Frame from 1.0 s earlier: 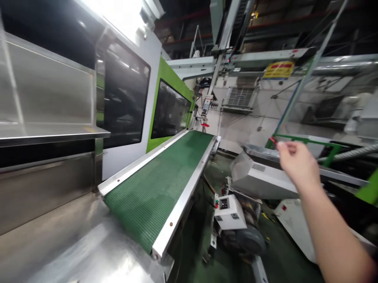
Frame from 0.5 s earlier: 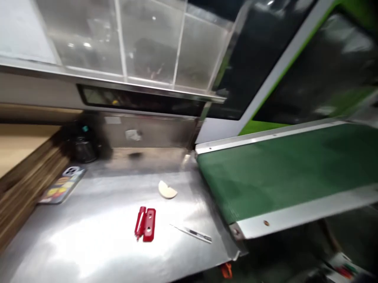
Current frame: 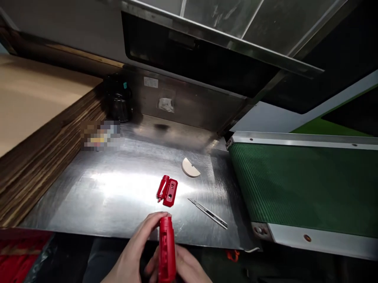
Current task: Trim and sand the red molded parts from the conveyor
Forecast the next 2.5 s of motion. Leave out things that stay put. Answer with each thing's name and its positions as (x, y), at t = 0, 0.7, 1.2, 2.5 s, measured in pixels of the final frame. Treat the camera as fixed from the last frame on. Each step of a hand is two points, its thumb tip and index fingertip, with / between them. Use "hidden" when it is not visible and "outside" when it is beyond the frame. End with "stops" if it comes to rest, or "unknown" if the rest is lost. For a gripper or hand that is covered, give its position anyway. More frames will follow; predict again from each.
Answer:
red molded plastic part: (167, 250) (163, 266) (166, 280) outside
slim silver utility knife: (209, 214) (195, 238) (178, 263) (176, 275)
left hand: (171, 279)/(162, 215) outside/(164, 231) outside/(163, 241) outside/(169, 247)

